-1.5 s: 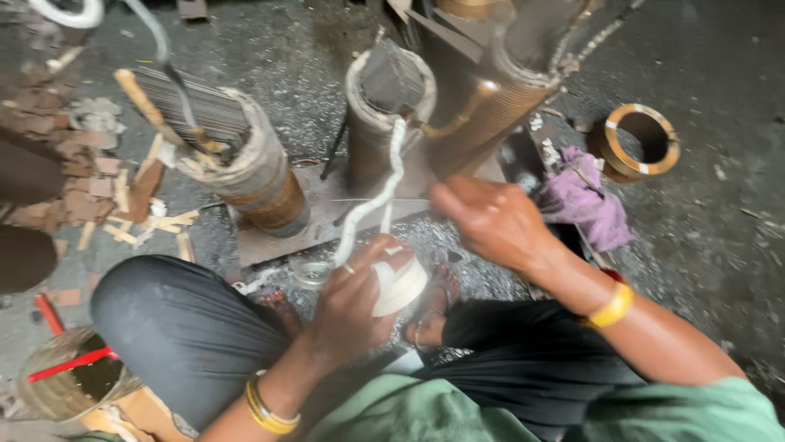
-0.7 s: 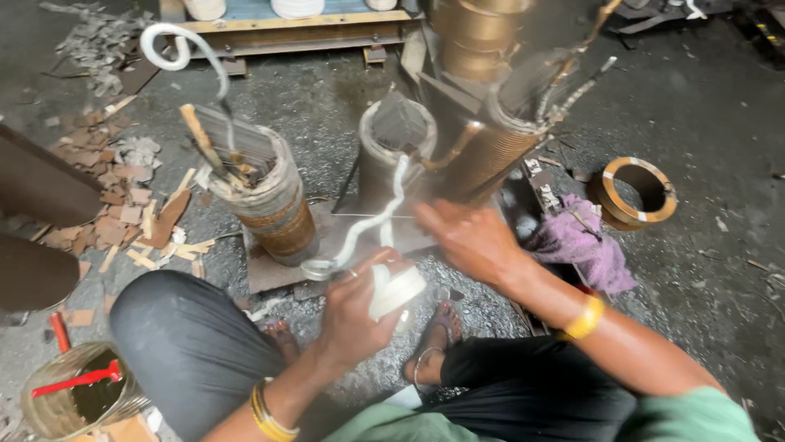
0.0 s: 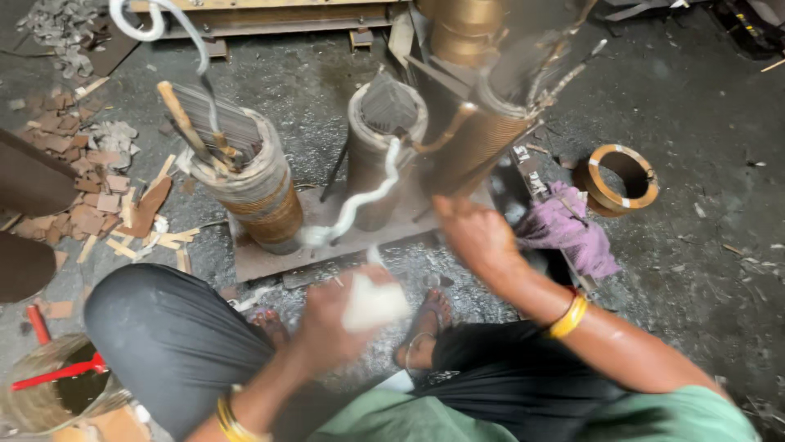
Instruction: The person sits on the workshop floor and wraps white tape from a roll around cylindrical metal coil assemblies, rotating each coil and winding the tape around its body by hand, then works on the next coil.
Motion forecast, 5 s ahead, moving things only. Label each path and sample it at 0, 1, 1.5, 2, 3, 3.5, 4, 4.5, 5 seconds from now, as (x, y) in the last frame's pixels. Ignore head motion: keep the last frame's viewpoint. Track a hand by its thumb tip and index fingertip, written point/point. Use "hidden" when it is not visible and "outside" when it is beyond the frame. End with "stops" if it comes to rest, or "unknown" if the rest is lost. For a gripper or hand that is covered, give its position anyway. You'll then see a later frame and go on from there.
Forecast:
white tape roll: (374, 304) (391, 98) (349, 95) (417, 289) (560, 178) (525, 229) (494, 242) (452, 285) (454, 294)
white-taped lead wire with looped end: (368, 196) (362, 16) (399, 65) stops
left hand: (379, 326)/(379, 293) (393, 109)/(377, 80) (361, 86)/(352, 48) (371, 281)/(377, 247) (387, 68)/(382, 64) (388, 122)/(380, 114) (376, 154)/(383, 141) (391, 160)/(384, 154) (395, 158)/(394, 149)
right hand: (457, 215)/(453, 208) (427, 75)/(407, 70) (468, 119)/(469, 104) (413, 299)/(420, 264) (558, 182)/(569, 165) (520, 235)/(524, 221) (489, 249)/(492, 233) (450, 293)/(453, 277) (451, 300)/(453, 287)

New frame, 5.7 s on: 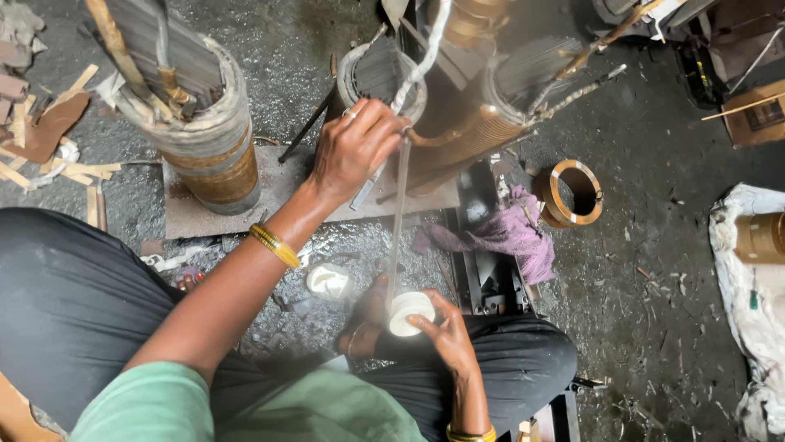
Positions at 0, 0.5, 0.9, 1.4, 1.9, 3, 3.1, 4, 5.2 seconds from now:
white tape roll: (410, 313) (399, 329) (284, 318) (183, 123) (218, 77) outside outside (411, 230) (439, 200)
left hand: (395, 137)/(398, 125) (398, 132)/(401, 118) (399, 134)/(402, 114) (393, 134)/(402, 113) (240, 141)/(241, 119) (328, 102)/(340, 96) (382, 137)/(390, 114) (381, 171)/(387, 130) (411, 183)/(391, 157)
right hand: (406, 320)/(409, 302) (397, 334)/(397, 312) (289, 321)/(295, 281) (198, 122)/(186, 96) (238, 73)/(224, 50) outside outside (412, 239)/(429, 208) (433, 200)/(459, 173)

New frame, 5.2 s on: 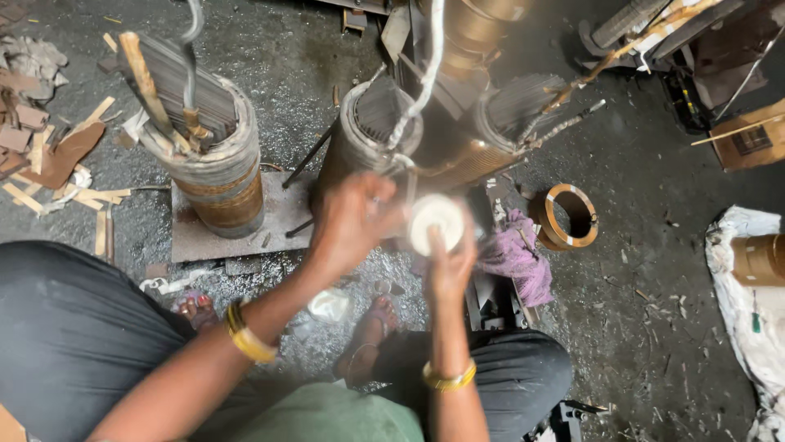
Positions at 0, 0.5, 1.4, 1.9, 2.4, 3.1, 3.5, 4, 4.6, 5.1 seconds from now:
white tape roll: (435, 225) (350, 157) (367, 215) (467, 149) (362, 180) (423, 250) (430, 127) (466, 262) (459, 96) (444, 276)
left hand: (408, 209)/(389, 184) (354, 164)/(334, 143) (370, 225)/(365, 202) (454, 138)/(437, 117) (367, 189)/(350, 170) (418, 253)/(398, 224) (434, 127)/(418, 105) (436, 258)/(409, 227) (473, 91)/(462, 60) (455, 282)/(448, 254)
right hand: (429, 225)/(454, 198) (465, 166)/(458, 143) (417, 233)/(409, 208) (458, 156)/(485, 115) (436, 223)/(430, 216) (418, 265)/(439, 227) (475, 138)/(468, 108) (460, 260)/(473, 232) (466, 113)/(485, 53) (452, 284)/(451, 252)

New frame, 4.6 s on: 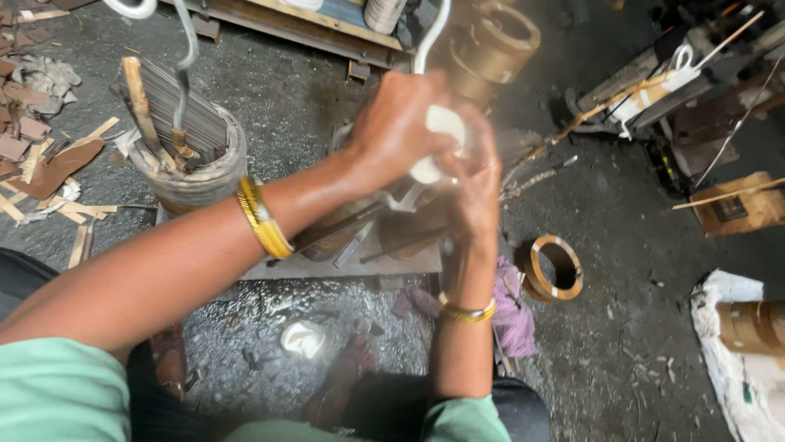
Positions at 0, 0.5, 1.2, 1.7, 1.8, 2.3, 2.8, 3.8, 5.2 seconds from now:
white tape roll: (438, 142) (414, 313) (476, 168) (380, 275) (358, 211) (506, 173) (402, 272) (439, 250) (369, 191)
left hand: (451, 138)/(442, 110) (423, 319)/(419, 291) (482, 127)/(451, 114) (382, 280)/(384, 265) (360, 216)/(365, 200) (494, 130)/(473, 112) (403, 274)/(402, 264) (428, 215)/(445, 178) (376, 177)/(372, 179)
right hand: (443, 157)/(464, 106) (423, 323)/(426, 290) (476, 176)/(499, 125) (386, 315)/(401, 280) (420, 279)/(415, 259) (495, 181)/(516, 125) (407, 299)/(429, 265) (426, 257)/(456, 222) (460, 202)/(453, 183)

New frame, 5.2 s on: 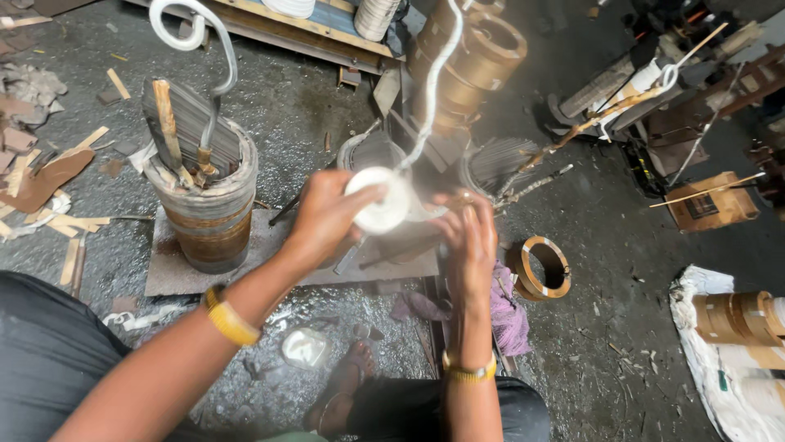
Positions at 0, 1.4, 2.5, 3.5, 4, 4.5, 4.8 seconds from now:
white tape roll: (378, 200) (433, 274) (364, 221) (458, 211) (371, 260) (366, 223) (373, 189)
left hand: (385, 187)/(380, 189) (423, 226)/(429, 214) (357, 213)/(360, 194) (408, 234)/(419, 213) (374, 257)/(380, 246) (359, 218)/(362, 218) (396, 262)/(394, 229)
right hand: (465, 210)/(457, 191) (412, 281)/(437, 251) (356, 228)/(306, 207) (452, 219)/(454, 190) (378, 277)/(397, 243) (368, 230)/(329, 221) (385, 192)/(338, 184)

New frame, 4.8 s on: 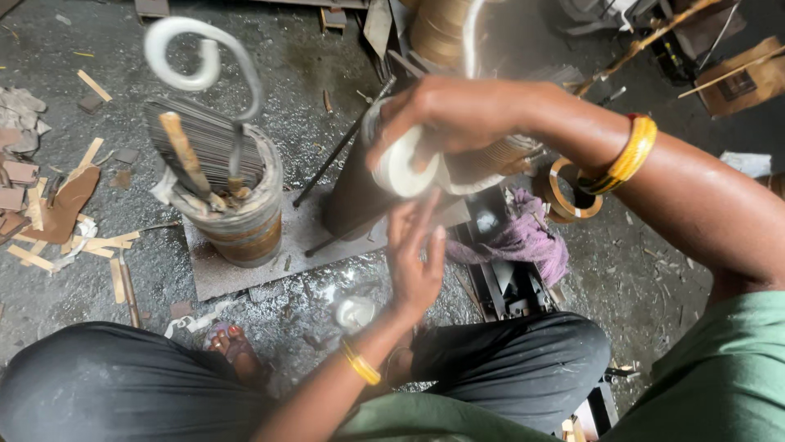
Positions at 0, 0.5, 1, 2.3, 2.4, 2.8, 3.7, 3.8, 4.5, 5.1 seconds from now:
white tape roll: (407, 162) (474, 147) (419, 237) (424, 152) (425, 144) (416, 233) (381, 225) (359, 223) (516, 117) (418, 211)
left hand: (441, 231)/(433, 197) (430, 202)/(440, 179) (426, 245)/(416, 217) (394, 210)/(402, 182) (388, 202)/(395, 182) (409, 223)/(389, 186) (397, 267)/(389, 257) (420, 250)/(424, 226) (412, 224)/(421, 201) (422, 219)/(410, 197)
right hand: (419, 162)/(368, 165) (491, 143)/(476, 122) (406, 260)/(431, 218) unknown

